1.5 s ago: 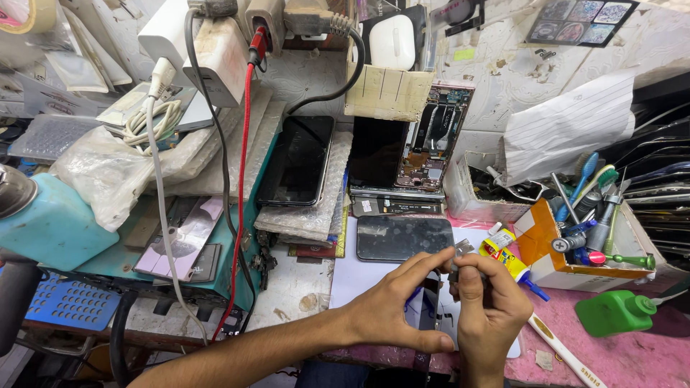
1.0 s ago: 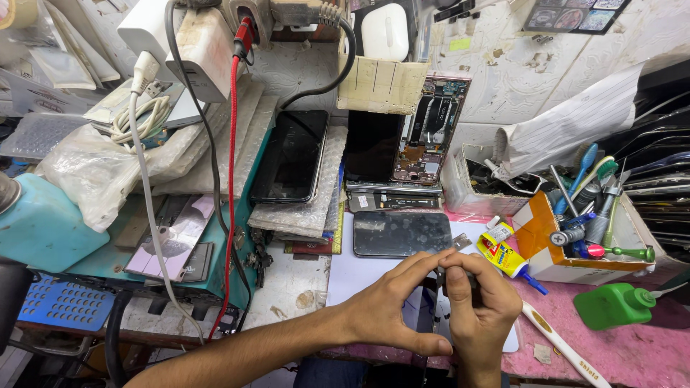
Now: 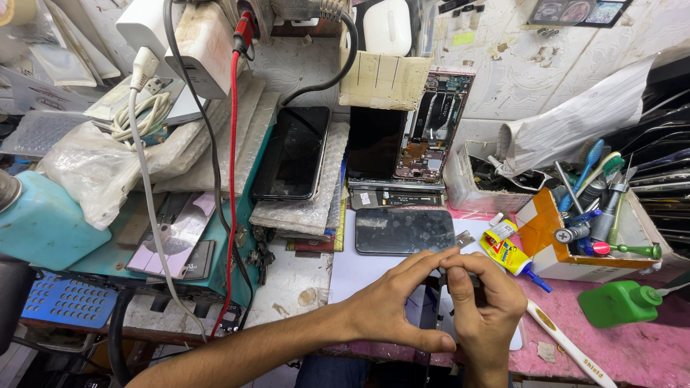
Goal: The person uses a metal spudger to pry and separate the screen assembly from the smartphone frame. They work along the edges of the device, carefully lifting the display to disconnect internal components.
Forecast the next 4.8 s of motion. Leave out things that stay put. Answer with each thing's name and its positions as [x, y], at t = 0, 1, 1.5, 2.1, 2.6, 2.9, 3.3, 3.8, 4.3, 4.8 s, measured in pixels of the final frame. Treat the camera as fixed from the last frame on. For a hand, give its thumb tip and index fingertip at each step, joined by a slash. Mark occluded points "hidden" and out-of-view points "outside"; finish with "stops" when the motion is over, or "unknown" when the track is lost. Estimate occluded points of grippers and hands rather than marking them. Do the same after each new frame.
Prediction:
flat metal spudger: [444, 277] [447, 272] [449, 270] [470, 276] [489, 282] [464, 286] [461, 291] [475, 293] [474, 271] [457, 271]
left hand: [445, 353]/[452, 254] [444, 347]/[447, 251] [443, 349]/[450, 254] [444, 346]/[447, 250] [443, 337]/[437, 239] [443, 347]/[439, 243] [444, 352]/[445, 249] [444, 349]/[447, 252] [444, 340]/[447, 249] [445, 339]/[447, 250]
right hand: [452, 268]/[449, 263] [444, 271]/[443, 267] [455, 264]/[454, 255] [452, 267]/[450, 262] [472, 274]/[473, 263] [441, 283]/[457, 264] [442, 280]/[450, 274] [457, 286]/[459, 288] [467, 276]/[478, 252] [457, 270]/[456, 258]

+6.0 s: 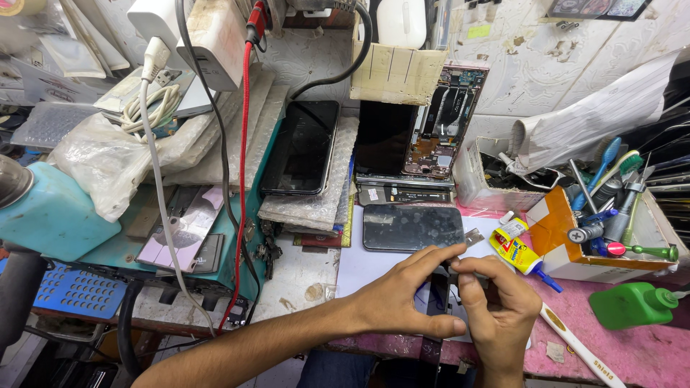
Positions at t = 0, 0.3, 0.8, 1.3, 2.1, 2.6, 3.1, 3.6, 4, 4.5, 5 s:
black smartphone frame: [437, 307] [436, 307] [437, 307] [437, 307] [437, 307] [437, 306] [443, 297] [442, 287] [456, 296] [446, 313] [445, 320]
flat metal spudger: [464, 272] [466, 270] [466, 268] [460, 271] [461, 270] [457, 273] [460, 267] [471, 267] [478, 273] [476, 268] [489, 273]
left hand: [457, 337]/[459, 248] [457, 337]/[460, 248] [456, 338]/[460, 249] [456, 337]/[460, 249] [457, 336]/[464, 246] [458, 332]/[465, 247] [470, 318]/[466, 241] [471, 312]/[469, 241] [482, 316]/[484, 252] [469, 348]/[478, 249] [465, 355]/[478, 251]
right hand: [462, 273]/[459, 265] [466, 271]/[464, 263] [466, 268]/[468, 257] [466, 273]/[465, 263] [467, 275]/[464, 267] [464, 276]/[461, 268] [463, 271]/[461, 261] [465, 270]/[461, 260] [468, 270]/[465, 260] [470, 269]/[468, 256] [482, 272]/[482, 258]

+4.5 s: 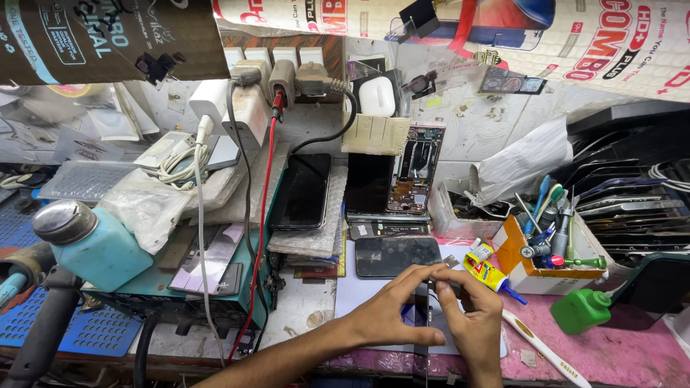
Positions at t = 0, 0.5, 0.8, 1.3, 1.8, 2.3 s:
flat metal spudger: [444, 283] [454, 286] [445, 293] [447, 291] [446, 300] [448, 297]
right hand: [439, 285]/[437, 274] [448, 286]/[447, 274] [438, 297]/[440, 282] [436, 292]/[437, 277] [429, 301]/[428, 289] [435, 298]/[436, 288]

